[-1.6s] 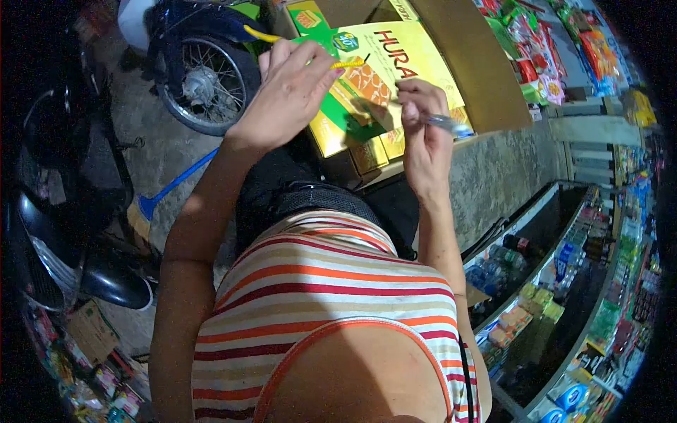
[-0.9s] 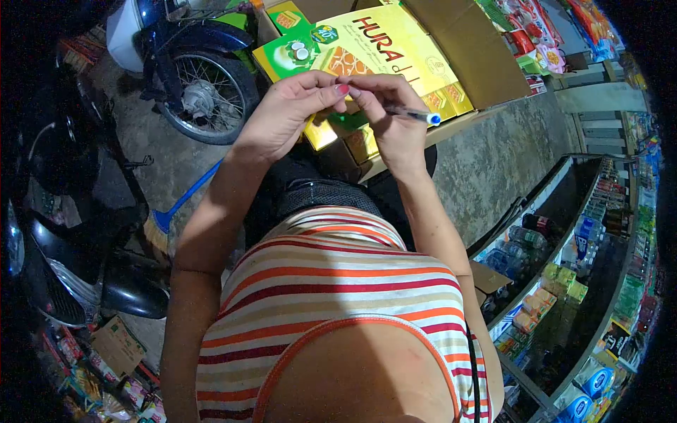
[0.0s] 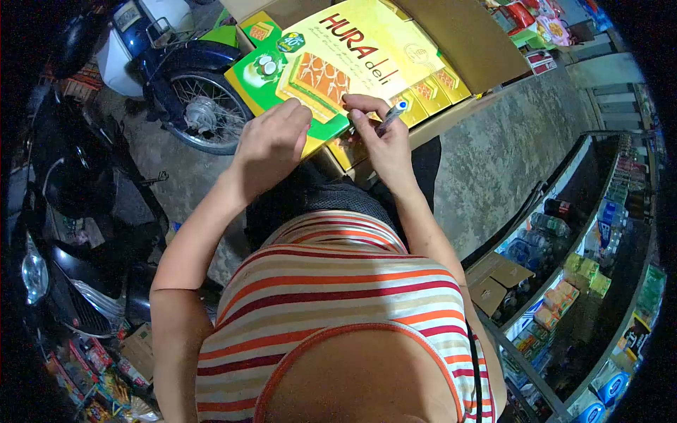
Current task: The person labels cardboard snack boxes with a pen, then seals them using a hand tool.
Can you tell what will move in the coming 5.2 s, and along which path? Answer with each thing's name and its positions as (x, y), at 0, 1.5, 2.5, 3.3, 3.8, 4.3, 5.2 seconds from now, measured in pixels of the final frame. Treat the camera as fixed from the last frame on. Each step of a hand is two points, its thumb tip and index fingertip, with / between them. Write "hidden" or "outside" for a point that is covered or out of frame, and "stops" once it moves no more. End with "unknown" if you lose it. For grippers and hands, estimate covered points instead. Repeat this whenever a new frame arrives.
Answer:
left hand: (306, 125)/(303, 121) (301, 136)/(307, 126) (303, 130)/(310, 121) (315, 131)/(309, 130) (320, 132)/(315, 127) (316, 129)/(310, 124) (310, 130)/(308, 123)

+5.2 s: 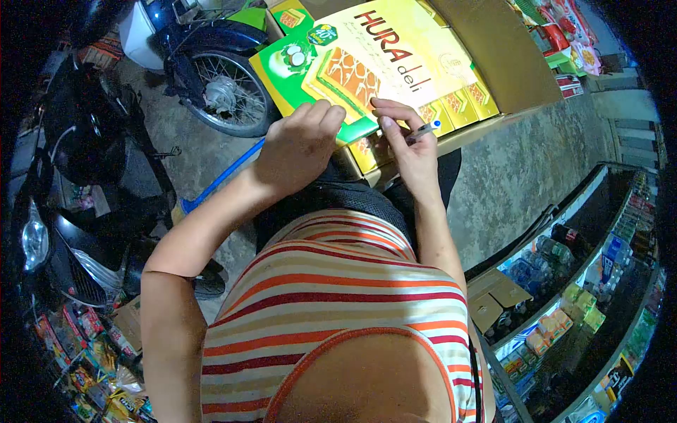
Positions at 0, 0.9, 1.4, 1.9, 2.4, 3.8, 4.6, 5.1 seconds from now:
blue and white pen: (417, 133) (417, 133) (394, 167) (380, 159) (380, 156) (384, 155) (385, 156) (370, 182)
yellow and green Hura Deli snack box: (363, 69) (362, 68) (354, 73) (349, 73) (352, 70) (354, 68) (355, 70) (351, 77)
left hand: (334, 130)/(333, 123) (329, 128)/(328, 123) (319, 127)/(321, 116) (332, 125)/(331, 116) (334, 130)/(334, 120) (336, 120)/(330, 113) (331, 127)/(321, 105) (318, 132)/(316, 118)
right hand: (384, 121)/(379, 114) (385, 118)/(378, 112) (361, 142)/(368, 125) (354, 136)/(363, 124) (356, 132)/(365, 120) (358, 131)/(368, 119) (358, 129)/(368, 119) (351, 152)/(359, 143)

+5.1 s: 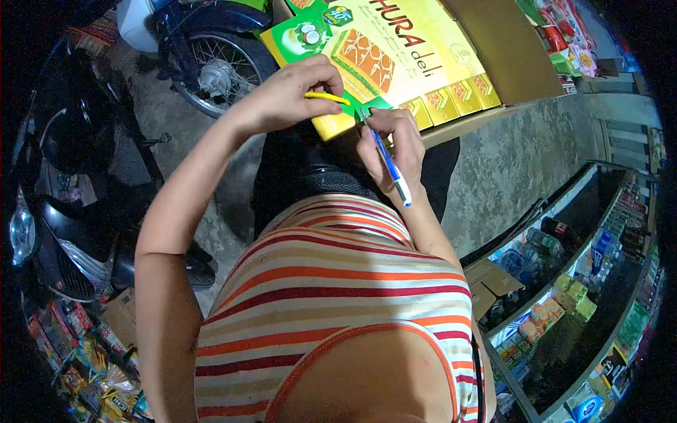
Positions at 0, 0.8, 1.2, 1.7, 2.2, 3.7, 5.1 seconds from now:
blue and white pen: (386, 160) (365, 153) (363, 154) (376, 148) (371, 147) (398, 126) (416, 117)
yellow plastic strip: (320, 96) (318, 101) (318, 101) (318, 101) (318, 102) (350, 91) hidden
left hand: (333, 108)/(332, 94) (334, 110)/(328, 101) (335, 111)/(328, 101) (334, 111)/(329, 101) (333, 112)/(328, 101) (337, 87)/(342, 84) (355, 100)/(352, 91)
right hand: (366, 129)/(377, 120) (350, 127)/(357, 118) (349, 128)/(355, 120) (352, 127)/(360, 120) (350, 121)/(359, 114) (360, 105)/(368, 93) (384, 91)/(383, 83)

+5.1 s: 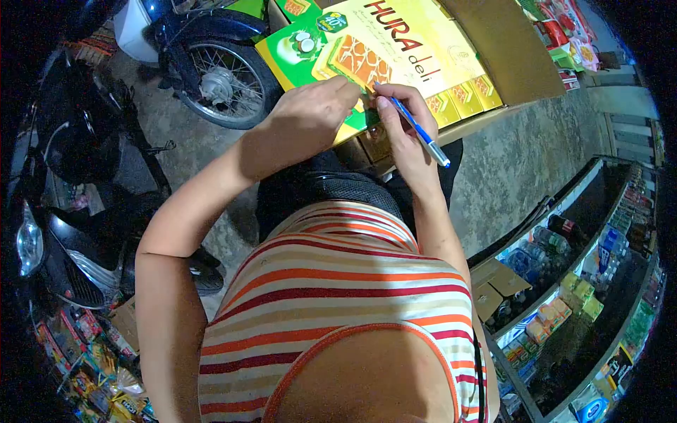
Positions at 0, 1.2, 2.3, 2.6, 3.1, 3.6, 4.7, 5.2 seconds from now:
blue and white pen: (414, 125) (358, 166) (353, 165) (354, 165) (360, 163) (364, 163) (418, 121) (423, 147)
yellow plastic strip: hidden (333, 112) (329, 113) (329, 113) (327, 112) (327, 114) (331, 89) (378, 92)
left hand: (351, 110)/(348, 101) (334, 114)/(334, 106) (331, 116)/(334, 109) (333, 116)/(333, 110) (332, 116)/(332, 110) (331, 117)/(331, 110) (341, 92)/(335, 86) (362, 70)/(370, 61)
right hand: (380, 100)/(379, 91) (345, 143)/(353, 140) (338, 144)/(349, 140) (338, 144)/(350, 141) (343, 139)/(354, 136) (345, 135)/(356, 129) (395, 91)/(387, 90) (381, 120)/(384, 105)

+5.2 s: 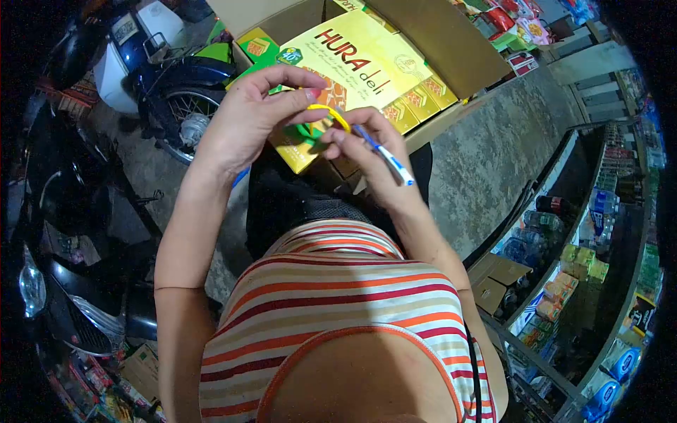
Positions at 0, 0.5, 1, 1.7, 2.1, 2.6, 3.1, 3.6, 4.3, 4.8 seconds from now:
blue and white pen: (379, 150) (454, 95) (452, 95) (443, 104) (442, 107) (431, 99) (431, 100) (429, 100) (434, 102) (435, 103)
yellow plastic strip: (330, 110) (402, 74) (402, 80) (403, 88) (400, 88) hidden hidden hidden hidden hidden
left hand: (312, 94)/(318, 85) (392, 76)/(390, 51) (407, 78)/(405, 75) (409, 93)/(405, 88) (394, 87)/(392, 83) (396, 69)/(398, 65) (396, 78)/(403, 70) (405, 79)/(407, 71) (402, 78)/(403, 72) (395, 77)/(405, 72)
right hand: (338, 134)/(339, 121) (422, 74)/(427, 70) (418, 76)/(430, 72) (409, 91)/(423, 81) (410, 90)/(422, 82) (421, 90)/(429, 80) stops

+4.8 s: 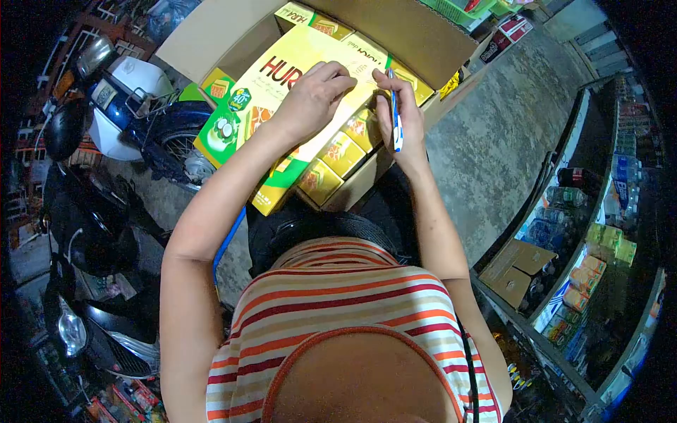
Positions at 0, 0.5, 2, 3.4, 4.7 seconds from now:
blue and white pen: (396, 108) (394, 109) (379, 49) stops
left hand: (344, 92)/(354, 82) (344, 102)/(357, 89) (345, 77)/(342, 68) (348, 82)/(348, 78) (349, 85)/(349, 79)
right hand: (382, 96)/(384, 85) (381, 97)/(384, 85) (357, 63)/(360, 68) (355, 62)/(359, 65) (361, 56)/(365, 63)

